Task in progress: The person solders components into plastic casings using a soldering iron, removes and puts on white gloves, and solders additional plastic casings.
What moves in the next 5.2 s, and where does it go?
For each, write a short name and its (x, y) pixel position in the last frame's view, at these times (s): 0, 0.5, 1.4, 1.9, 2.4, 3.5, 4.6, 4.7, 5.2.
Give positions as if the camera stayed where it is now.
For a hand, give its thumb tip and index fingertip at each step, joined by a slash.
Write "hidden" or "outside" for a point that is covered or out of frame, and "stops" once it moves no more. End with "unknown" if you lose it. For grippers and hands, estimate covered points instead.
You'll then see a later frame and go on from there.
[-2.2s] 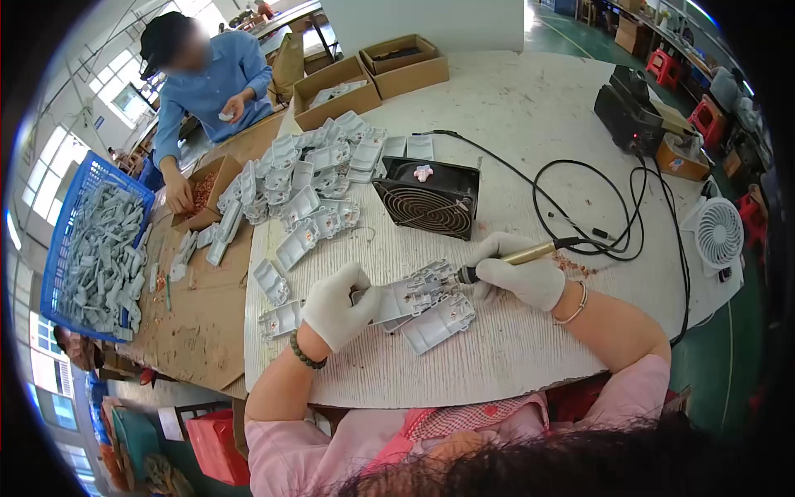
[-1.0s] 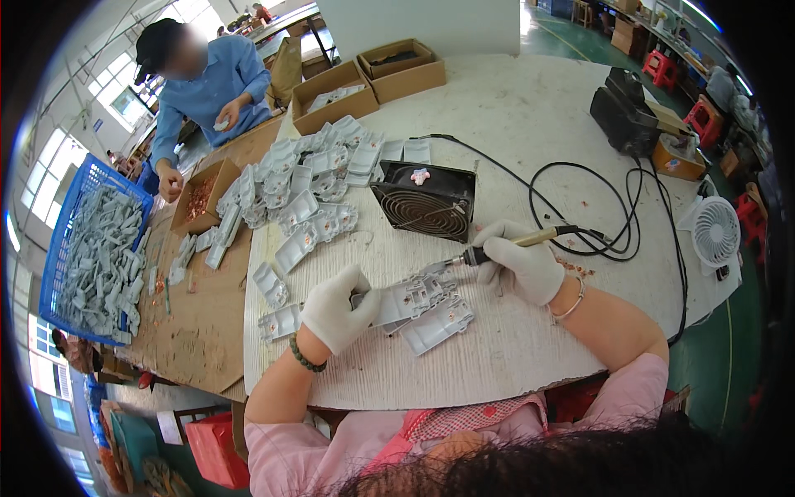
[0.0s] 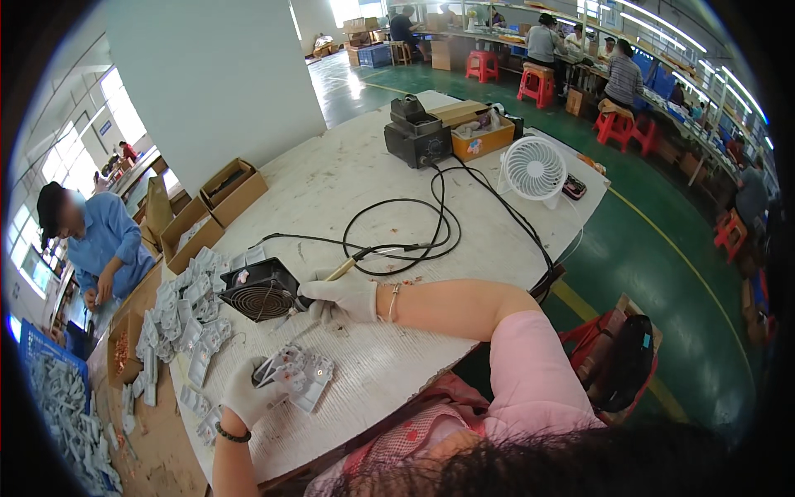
soldering iron: (323, 285) (326, 284) (332, 283) (333, 284) stops
stack of grey plastic casings: (296, 374) (322, 383) outside hidden hidden hidden hidden hidden hidden
grey plastic casing: (194, 400) (194, 400) (194, 400) (202, 402) (210, 403) (238, 369) stops
left hand: (287, 388)/(273, 371) (331, 398)/(306, 375) outside (204, 394)/(202, 385) (196, 394)/(195, 385) (227, 354)/(233, 350) (241, 361)/(243, 354) stops
right hand: (304, 287)/(308, 294) (308, 286)/(307, 296) (317, 281)/(315, 290) (317, 283)/(317, 291) (322, 283)/(320, 290) (327, 283)/(323, 290) stops

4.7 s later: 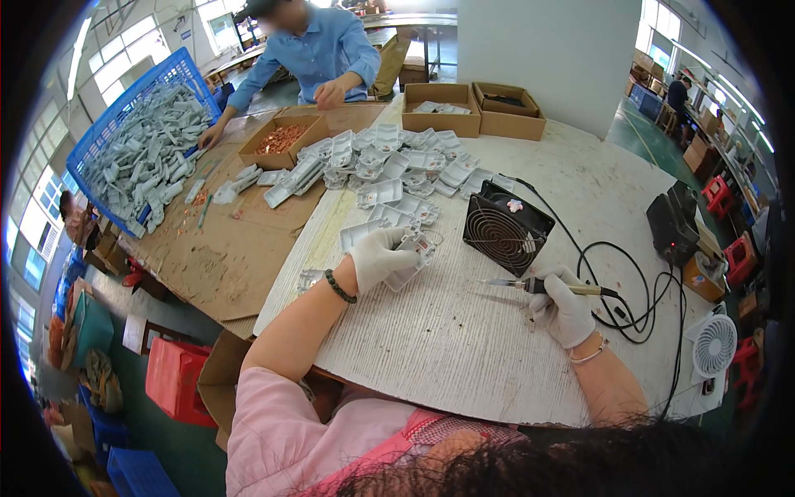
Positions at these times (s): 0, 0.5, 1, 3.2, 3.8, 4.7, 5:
grey plastic casing: (406, 265) (405, 265) (404, 266) (411, 270) (412, 270) (412, 270) (433, 288)
left hand: (417, 258)/(420, 251) (415, 256)/(418, 251) (414, 253)/(418, 250) (424, 263)/(425, 257) (424, 263)/(425, 259) (420, 263)/(426, 259) (431, 279)/(442, 248)

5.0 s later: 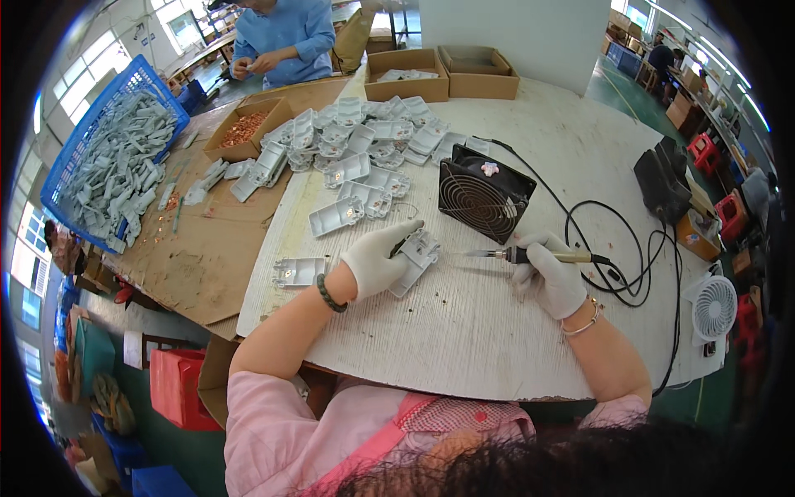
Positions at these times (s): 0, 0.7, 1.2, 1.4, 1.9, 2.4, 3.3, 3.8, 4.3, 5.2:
soldering iron: (542, 256) (524, 272) (523, 274) (523, 273) (529, 267) (532, 265) stops
grey plastic casing: (412, 263) (430, 275) (430, 275) (431, 276) (431, 275) (431, 276) (433, 304) stops
grey plastic casing: (364, 199) (364, 199) (364, 199) (364, 199) (364, 199) (364, 199) (420, 230) (420, 229) (420, 242) (432, 260)
left hand: (408, 255)/(418, 221) (423, 265)/(428, 257) (423, 265)/(428, 257) (423, 264)/(428, 257) (423, 264)/(428, 257) (424, 265)/(428, 258) (406, 252)/(410, 241) (391, 234)/(395, 225) (411, 259)/(410, 247) (420, 276)/(412, 267)
right hand: (532, 247)/(523, 246) (510, 271)/(506, 269) (507, 272)/(503, 271) (508, 271)/(504, 270) (513, 264)/(507, 263) (517, 259)/(511, 261) (526, 250)/(518, 252) (527, 250)/(517, 253) (526, 249)/(519, 250) (519, 254)/(512, 256)

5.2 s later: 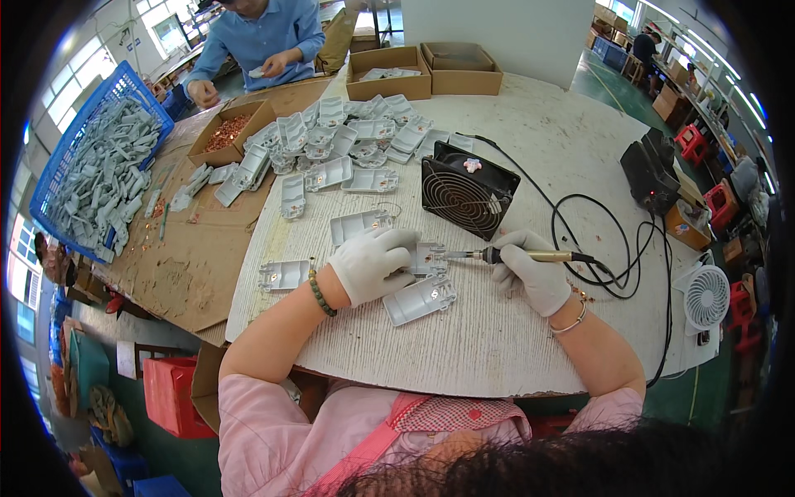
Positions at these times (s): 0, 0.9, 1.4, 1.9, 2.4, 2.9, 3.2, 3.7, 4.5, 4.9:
left hand: (406, 275)/(398, 266) (406, 277)/(398, 267) (407, 277)/(400, 268) (407, 278)/(400, 268) (407, 278)/(401, 267) (408, 278)/(401, 268) (409, 278)/(403, 268) (409, 279)/(404, 269) (410, 280)/(404, 268) (388, 246)/(386, 234)

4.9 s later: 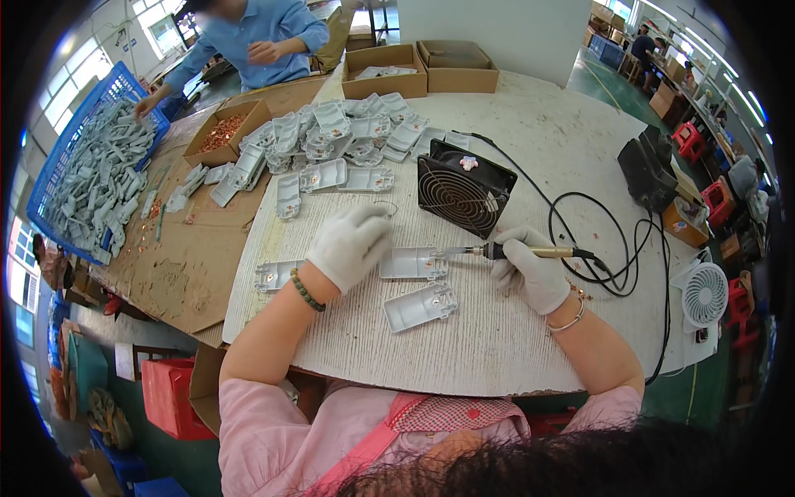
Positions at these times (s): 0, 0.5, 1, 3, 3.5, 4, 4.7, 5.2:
soldering iron: (520, 251) (521, 250) (520, 253) (512, 262) (518, 255) (527, 234) stops
grey plastic casing: (420, 308) (420, 308) (420, 308) (420, 308) (420, 308) (426, 329) (347, 372) hidden
grey plastic casing: (414, 263) (414, 263) (414, 263) (414, 263) (414, 263) (433, 297) (345, 372) hidden
grey plastic casing: (369, 229) (383, 234) (418, 265) hidden (421, 265) (422, 269) (342, 316) hidden
left hand: (384, 245)/(383, 233) (367, 226)/(372, 219) (401, 255)/(402, 251) unknown
right hand: (508, 243)/(500, 245) (510, 241)/(501, 244) (509, 245)/(498, 247) (498, 256)/(491, 257) (506, 248)/(496, 249) (518, 220)/(508, 223) (516, 221)/(508, 228) (516, 224)/(508, 230)

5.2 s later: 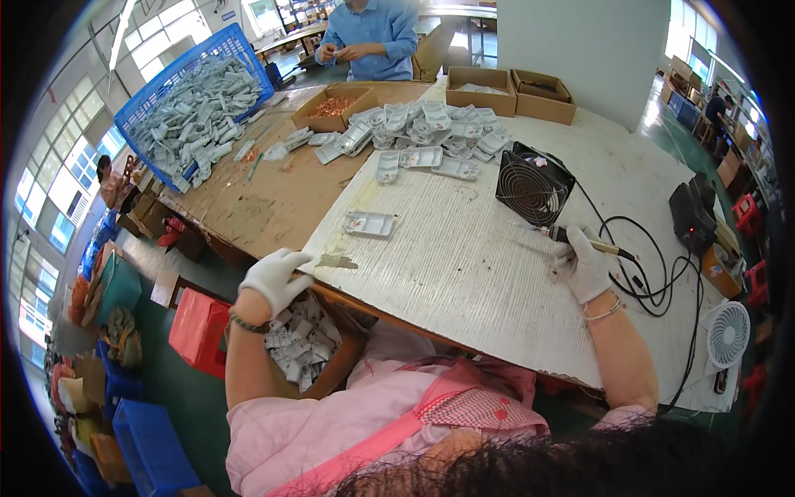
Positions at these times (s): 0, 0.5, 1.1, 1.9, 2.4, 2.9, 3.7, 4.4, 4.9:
soldering iron: (579, 241) (578, 239) (575, 245) (566, 252) (567, 251) (562, 254) (574, 247) (594, 250) (693, 234)
grey plastic casing: (369, 225) (391, 224) (483, 239) (489, 242) (488, 242) (489, 242) (381, 267) hidden hidden
left hand: (308, 279)/(307, 260) (384, 215)/(399, 203) (471, 223)/(468, 218) (475, 228)/(469, 225) (476, 228)/(469, 226) (477, 228)/(470, 225) (380, 250)/(382, 247) (321, 261)/(321, 252) (541, 340)/(543, 334)
right hand: (571, 227)/(564, 232) (568, 226)/(560, 231) (567, 232)/(559, 237) (555, 242)/(550, 246) (556, 241)/(551, 246) (552, 246)/(547, 248) (566, 236)/(558, 240) (586, 232)/(576, 233) (690, 215)/(685, 212)

